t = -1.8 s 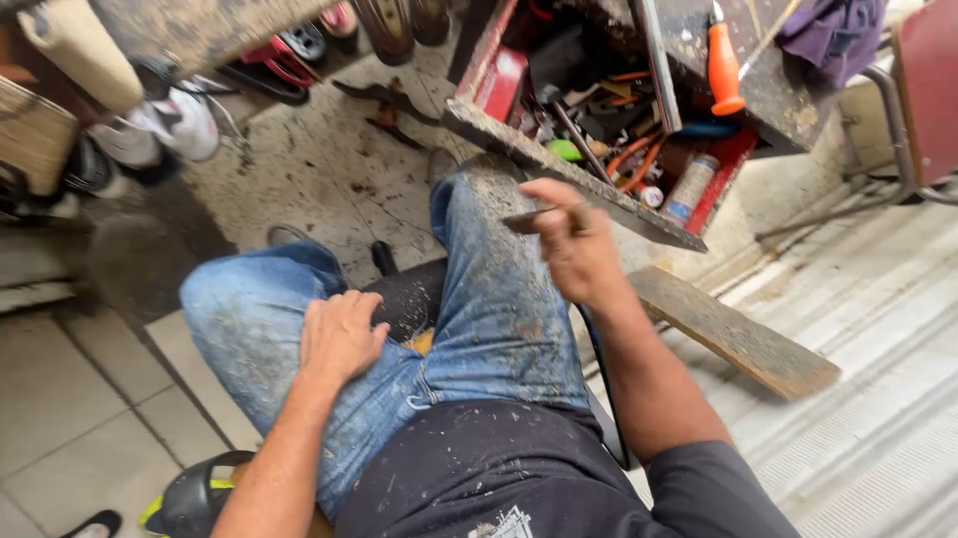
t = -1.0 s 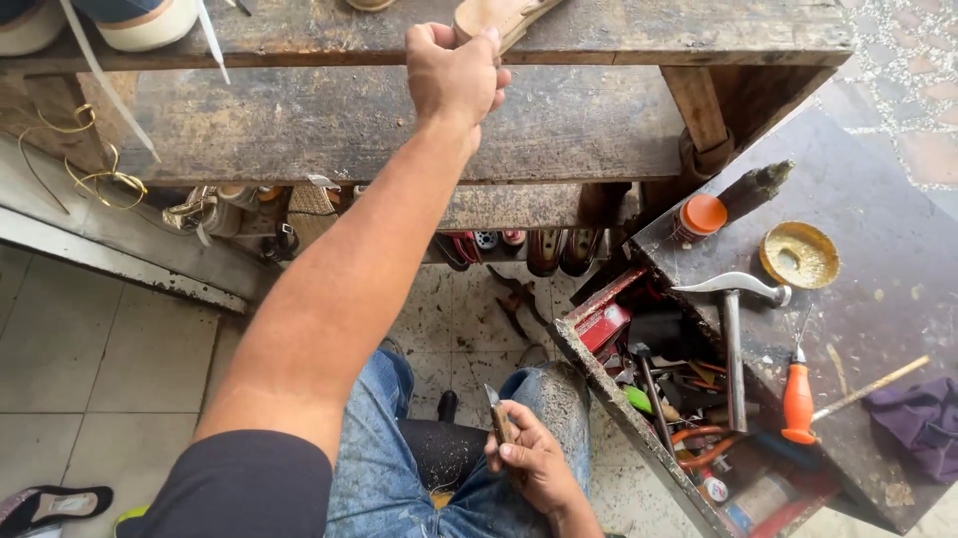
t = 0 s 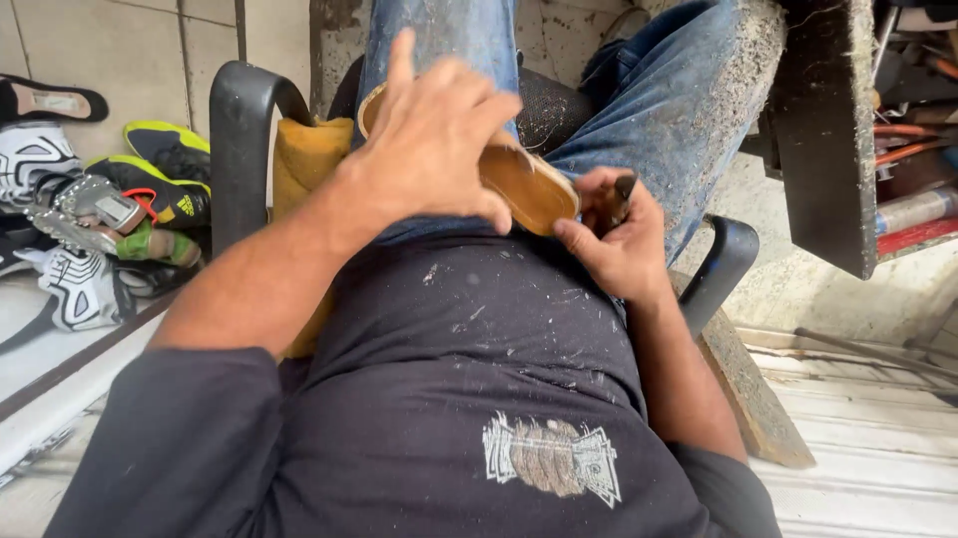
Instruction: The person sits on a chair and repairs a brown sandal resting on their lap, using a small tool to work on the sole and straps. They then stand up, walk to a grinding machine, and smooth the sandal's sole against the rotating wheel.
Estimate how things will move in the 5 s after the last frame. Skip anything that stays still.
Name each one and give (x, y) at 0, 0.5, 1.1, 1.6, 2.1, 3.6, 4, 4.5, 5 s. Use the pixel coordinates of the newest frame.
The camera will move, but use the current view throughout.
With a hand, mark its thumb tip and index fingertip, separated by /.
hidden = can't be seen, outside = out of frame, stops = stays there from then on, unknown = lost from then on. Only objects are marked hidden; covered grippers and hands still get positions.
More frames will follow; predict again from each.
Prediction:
brown strappy sandal: (494, 172) (508, 189) (502, 213) (499, 214) (493, 216) (491, 211) (510, 225) (506, 238) (500, 241)
small cobbler's knife: (615, 202) (612, 234) (562, 239) (552, 233) (550, 239) (550, 251) (577, 270) (562, 270) (561, 282)
left hand: (521, 230)/(506, 123) (528, 272)/(517, 168) (524, 282)/(514, 185) (512, 275)/(507, 185) (506, 278)/(498, 189) (511, 258)/(497, 185) (540, 265)/(512, 197) (518, 286)/(504, 213) (515, 287)/(501, 215)
right hand: (557, 224)/(583, 188) (615, 247)/(589, 215) (554, 296)/(542, 240) (529, 309)/(553, 235) (527, 309)/(562, 246) (519, 308)/(562, 255) (545, 339)/(596, 282) (524, 351)/(568, 274) (522, 347)/(578, 288)

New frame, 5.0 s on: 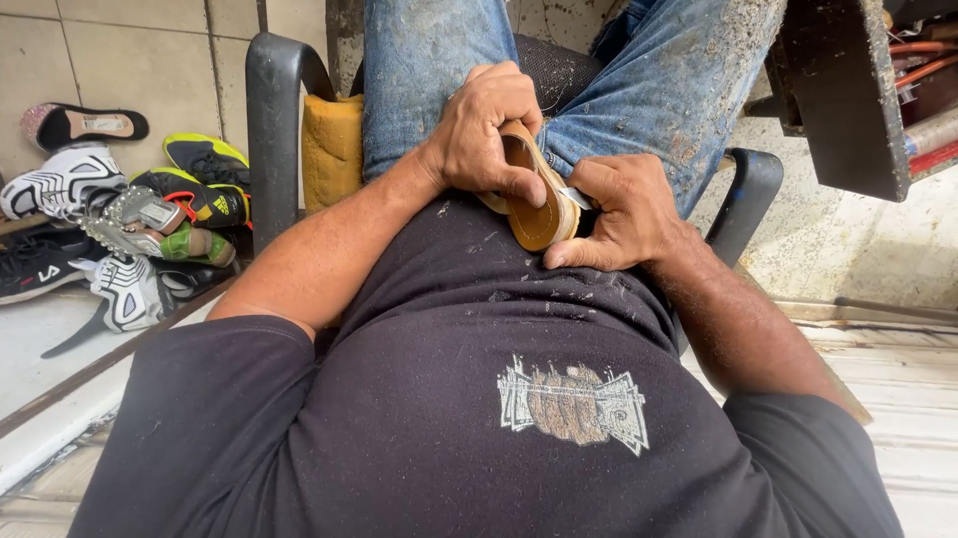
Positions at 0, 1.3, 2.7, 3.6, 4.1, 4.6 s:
brown strappy sandal: (521, 164) (521, 165) (518, 163) (534, 144) (547, 130) (549, 125)
small cobbler's knife: (584, 200) (581, 204) (583, 209) (605, 158) (616, 138) (616, 133)
left hand: (539, 203)/(520, 145) (538, 202)/(518, 147) (539, 193)/(515, 142) (561, 181)/(556, 141) (574, 157)/(568, 127) (578, 147)/(570, 124)
right hand: (550, 265)/(601, 209) (546, 262)/(589, 212) (545, 258)/(598, 213) (565, 213)/(617, 170) (559, 213)/(633, 148) (562, 201)/(628, 144)

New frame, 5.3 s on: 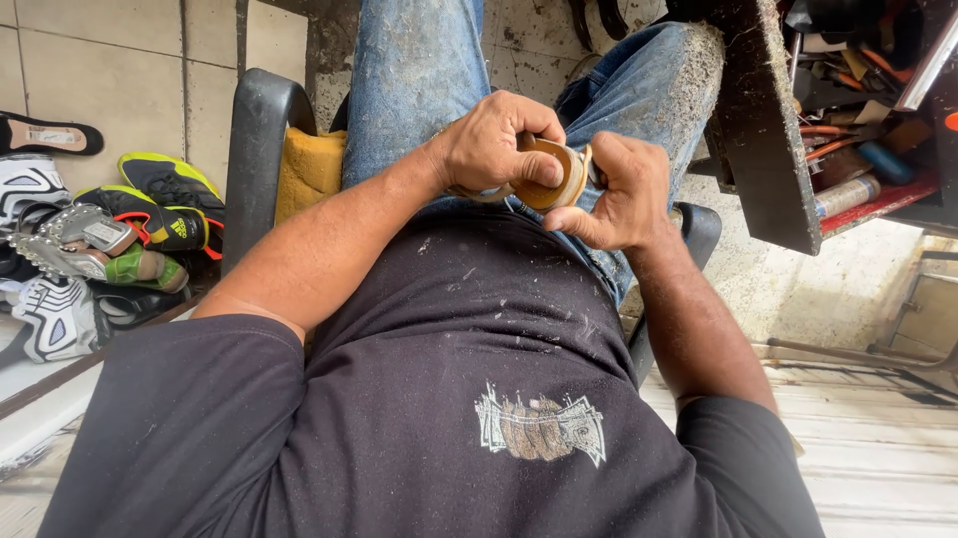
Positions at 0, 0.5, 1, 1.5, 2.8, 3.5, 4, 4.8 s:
brown strappy sandal: (533, 167) (534, 157) (534, 152) (536, 147) (537, 129) (539, 118) (538, 110) (534, 103)
small cobbler's knife: (596, 176) (596, 170) (598, 155) (595, 156) (594, 134) (595, 117) (595, 110) (593, 101)
left hand: (562, 179)/(553, 162) (561, 159)/(553, 150) (566, 146)/(556, 142) (563, 136)/(555, 137) (569, 106)/(548, 114) (570, 86)/(548, 106) (571, 74)/(547, 100) (569, 55)/(550, 84)
right hand: (549, 226)/(612, 184) (551, 210)/(613, 181) (543, 206)/(609, 161) (543, 194)/(605, 165) (546, 164)/(607, 144) (547, 143)/(605, 123) (546, 134)/(606, 123) (545, 114)/(604, 112)

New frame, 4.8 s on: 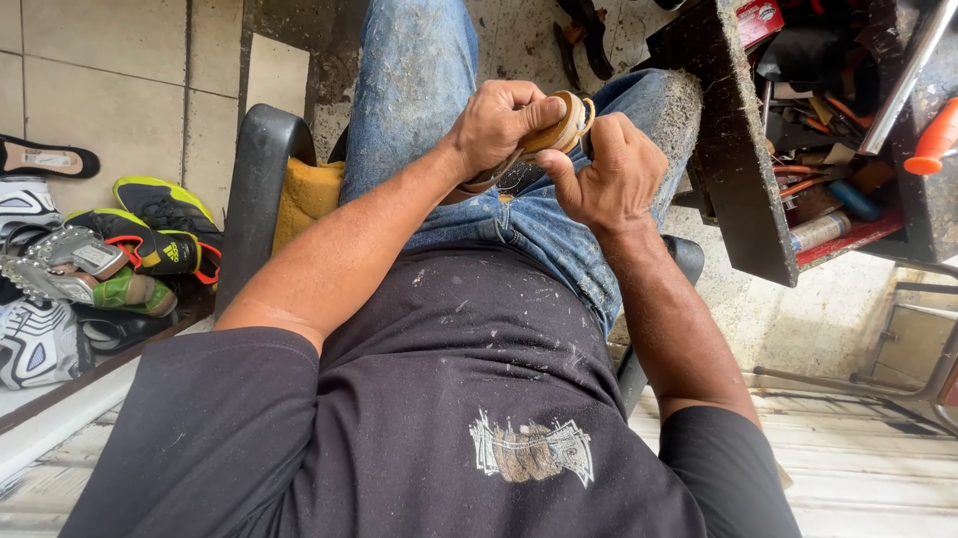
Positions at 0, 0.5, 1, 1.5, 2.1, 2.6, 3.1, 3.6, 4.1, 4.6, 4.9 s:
brown strappy sandal: (531, 145) (534, 142) (622, 156) (648, 178) (642, 198) (637, 195) (631, 198) stops
small cobbler's knife: (587, 145) (589, 138) (720, 91) (740, 124) (725, 146) (721, 142) (718, 143) (717, 149) (713, 147) (709, 139) (700, 152)
left hand: (564, 104)/(546, 128) (567, 97)/(542, 125) (675, 73)/(681, 87) (719, 81)/(707, 121) (700, 107)/(682, 144) (698, 103)/(678, 142) (696, 99)/(675, 139) (692, 97)/(673, 137) (687, 94)/(668, 135) (681, 86)/(673, 129) (684, 82)/(680, 114)
right hand: (542, 156)/(597, 155) (547, 151)/(600, 146) (684, 122)/(731, 107) (710, 158)/(736, 147) (698, 175)/(736, 168) (690, 171)/(727, 163) (671, 185)/(727, 163) (667, 180)/(724, 167) (665, 176)/(720, 161) (667, 165)/(713, 151) (682, 157)/(720, 154)

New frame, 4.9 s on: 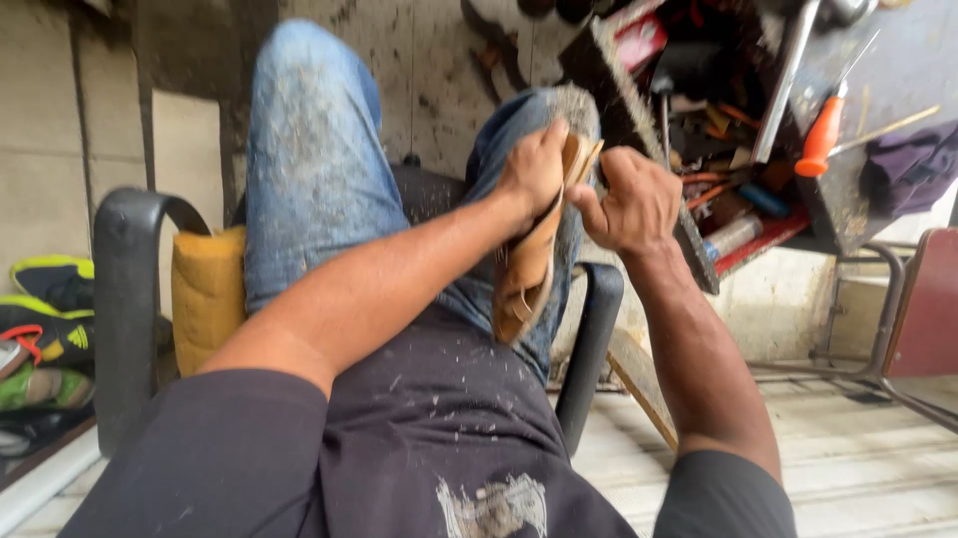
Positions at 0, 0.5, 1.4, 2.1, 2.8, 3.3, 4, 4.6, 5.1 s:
brown strappy sandal: (536, 239) (528, 275) (520, 278) (518, 279) (516, 280) (519, 278) (544, 265) (543, 258) (551, 260)
small cobbler's knife: (589, 188) (582, 207) (570, 211) (566, 216) (562, 216) (568, 224) (590, 219) stops
left hand: (563, 121)/(572, 148) (543, 162)/(553, 199) (538, 169)/(546, 203) (534, 169)/(545, 202) (532, 168)/(544, 202) (537, 165)/(518, 201) (607, 191)/(568, 194) (611, 176)/(576, 190) (610, 167)/(578, 188)
right hand: (568, 199)/(611, 188) (553, 242)/(578, 211) (550, 231)/(575, 223) (546, 238)/(573, 224) (546, 229)/(570, 229) (543, 232)/(580, 244) (567, 232)/(599, 225) stops

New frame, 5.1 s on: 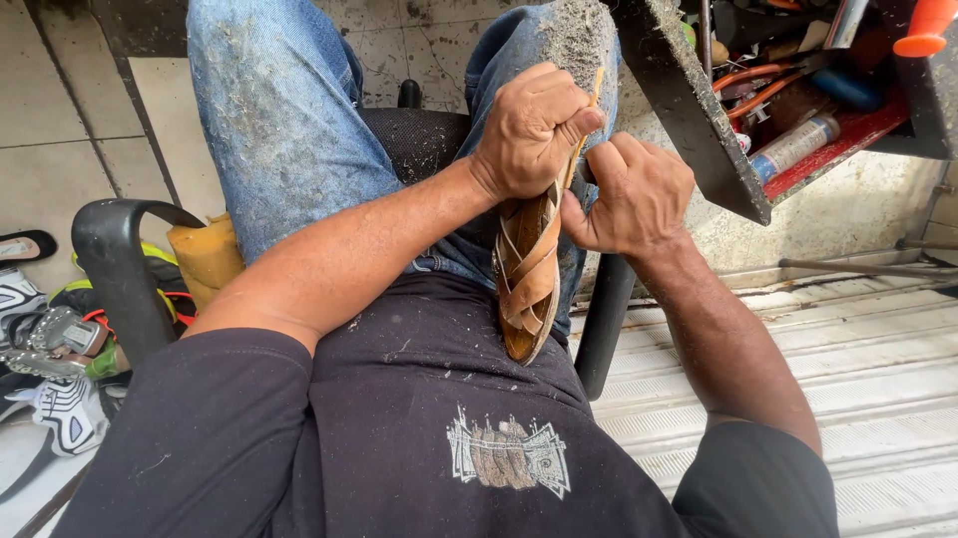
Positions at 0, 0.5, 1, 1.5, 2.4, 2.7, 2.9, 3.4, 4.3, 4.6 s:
brown strappy sandal: (536, 232) (534, 233) (535, 231) (536, 230) (533, 226) (532, 229) (533, 227) (533, 223) (506, 157) (472, 80)
small cobbler's knife: (588, 172) (586, 182) (582, 174) (579, 178) (617, 191) (624, 189) (622, 193) (615, 192) (549, 221) (634, 67)
left hand: (599, 110)/(566, 135) (594, 105)/(559, 131) (596, 101)/(563, 126) (596, 97)/(557, 123) (592, 87)/(561, 115) (593, 88)/(564, 116) (590, 87)/(558, 115) (590, 81)/(558, 111) (531, 147)/(510, 78) (466, 85)/(476, 11)
right hand: (560, 182)/(604, 176) (554, 185)/(603, 187) (556, 182)/(599, 182) (559, 181)/(596, 183) (561, 180)/(596, 194) (557, 176)/(592, 190) (557, 180)/(591, 191) (559, 178)/(589, 190) (494, 240)/(521, 204) (579, 47)/outside

